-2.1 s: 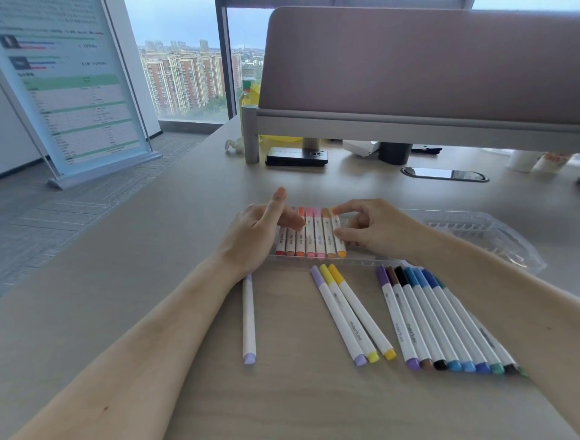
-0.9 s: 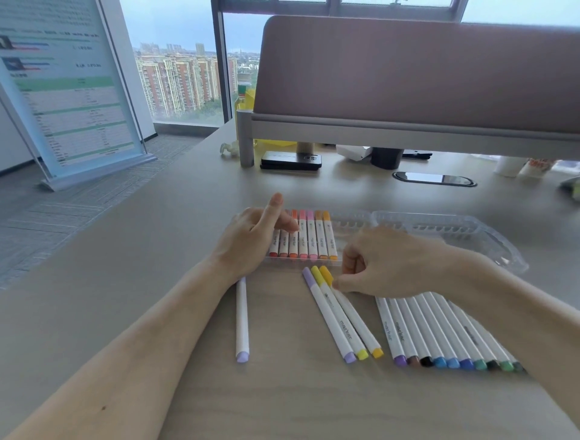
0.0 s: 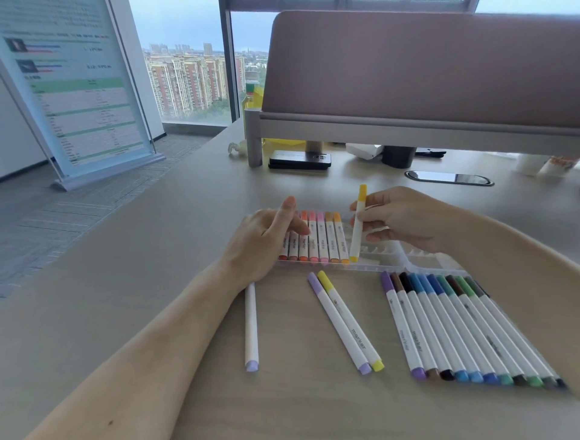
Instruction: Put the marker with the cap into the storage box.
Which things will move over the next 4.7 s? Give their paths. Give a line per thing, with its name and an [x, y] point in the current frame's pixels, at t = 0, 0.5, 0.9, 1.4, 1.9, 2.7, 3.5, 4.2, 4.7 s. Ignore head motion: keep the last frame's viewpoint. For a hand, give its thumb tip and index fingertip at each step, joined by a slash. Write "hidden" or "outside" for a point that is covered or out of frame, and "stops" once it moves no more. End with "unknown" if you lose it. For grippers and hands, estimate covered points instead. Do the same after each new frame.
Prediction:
golden-yellow capped marker: [358, 224] [354, 234] [351, 237] stops
lemon-yellow capped marker: [351, 320] [351, 320] [351, 320] [351, 320] [351, 320] [351, 322] [360, 271] [360, 236] [361, 238]
right hand: [357, 216]/[350, 219] [334, 224]/[351, 239] [349, 233]/[354, 241] [351, 240]/[355, 243] [350, 240]/[356, 242] [333, 298]/[353, 303] [343, 245]/[352, 266] [354, 225]/[360, 236] [362, 235]/[365, 236]

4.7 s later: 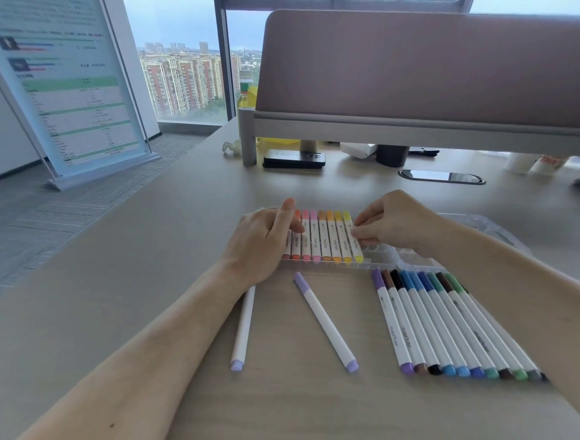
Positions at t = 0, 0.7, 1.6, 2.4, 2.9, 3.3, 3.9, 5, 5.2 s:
lemon-yellow capped marker: [353, 237] [352, 237] [328, 232] [336, 225] [349, 235] stops
right hand: [354, 234]/[357, 234] [350, 236]/[355, 228] [345, 254]/[337, 235] [347, 230]/[344, 229] [353, 233]/[359, 238] [348, 236]/[357, 240] [351, 234]/[347, 223] [369, 295]/[408, 305] [363, 292]/[399, 301]

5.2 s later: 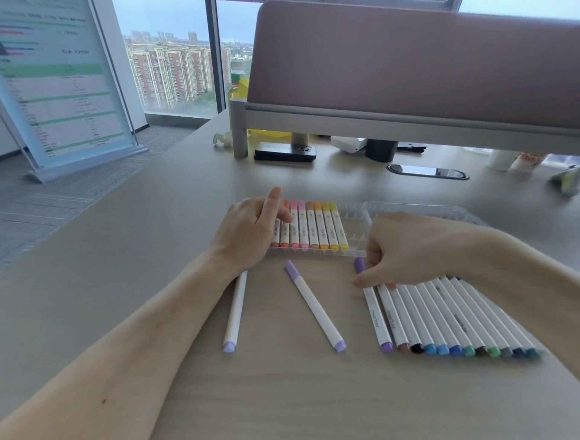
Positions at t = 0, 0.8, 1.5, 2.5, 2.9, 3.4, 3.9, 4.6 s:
purple capped marker: [372, 305] [349, 217] [348, 225] stops
light purple capped marker: [315, 306] [315, 306] [315, 306] [315, 307] [320, 263] [359, 212] [358, 218] [355, 224]
left hand: [275, 186]/[293, 221] [274, 187]/[291, 222] [276, 187]/[292, 221] [263, 178]/[291, 215] [266, 178]/[290, 217] [267, 180]/[290, 216] stops
right hand: [351, 278]/[385, 286] [346, 203]/[356, 221] [350, 225]/[353, 233] [288, 285]/[324, 290] [306, 243]/[316, 261] [354, 204]/[346, 217] [354, 209]/[356, 219] [352, 221]/[361, 226]

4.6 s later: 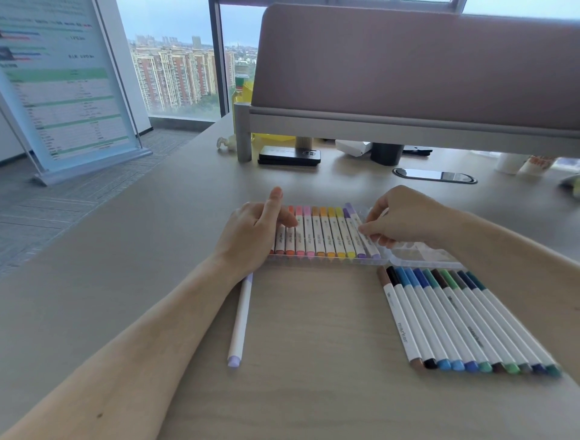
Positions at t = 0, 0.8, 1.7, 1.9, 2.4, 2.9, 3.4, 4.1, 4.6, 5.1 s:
pale lavender capped marker: [241, 318] [241, 318] [263, 311] [299, 304] [394, 234] [392, 225] [376, 224] [394, 230] stops
left hand: [275, 187]/[297, 224] [277, 189]/[298, 226] [251, 180]/[285, 213] [270, 189]/[290, 220] [305, 234]/[305, 227] [371, 232]/[364, 206] [375, 226]/[364, 199] [386, 241]/[370, 207] [380, 234]/[371, 212] [415, 269]/[400, 265]
right hand: [359, 227]/[368, 232] [363, 234]/[367, 235] [246, 277]/[266, 276] [275, 272]/[299, 290] [391, 217]/[380, 226] [383, 210]/[382, 221] [376, 208]/[372, 224] [404, 227]/[400, 221] [416, 244]/[406, 236] [420, 244]/[407, 236]

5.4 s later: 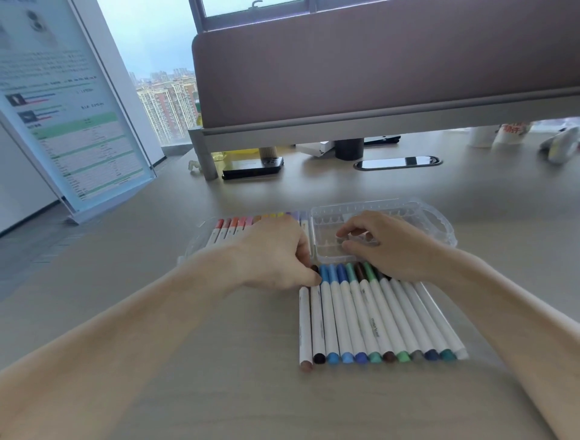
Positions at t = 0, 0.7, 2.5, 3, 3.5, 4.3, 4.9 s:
black capped marker: [316, 314] [321, 253] [315, 233] stops
light brown capped marker: [304, 323] [286, 321] hidden hidden [313, 302] stops
dark brown capped marker: [372, 312] [372, 312] [372, 312] [372, 312] [372, 312] [372, 309] [338, 219]
left hand: [322, 276]/[308, 274] [315, 218]/[307, 241] [330, 237]/[323, 208] stops

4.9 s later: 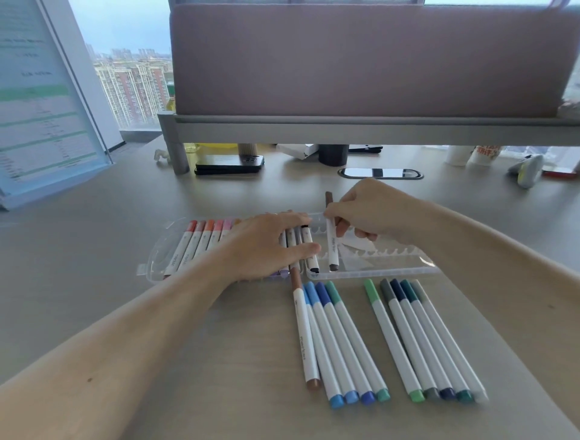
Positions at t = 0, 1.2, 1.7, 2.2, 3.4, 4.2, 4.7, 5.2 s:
light brown capped marker: [304, 326] [304, 332] [324, 260] [329, 244] stops
dark brown capped marker: [332, 231] [319, 247] stops
navy capped marker: [420, 337] [420, 337] [420, 337] [420, 337] [420, 337] [420, 342] [366, 249] [346, 238]
left hand: [320, 246]/[314, 219] [309, 246]/[317, 218] [314, 241]/[317, 219] [321, 240]/[316, 218] [341, 250]/[328, 217] [338, 244]/[328, 217] [338, 245]/[327, 219] [343, 240]/[332, 194]
right hand: [326, 209]/[336, 234] [282, 274]/[325, 290] [311, 226]/[333, 246] [309, 219]/[340, 237] [346, 238]/[354, 250] [390, 306]/[425, 325] [362, 225]/[357, 246] [346, 228]/[343, 237]

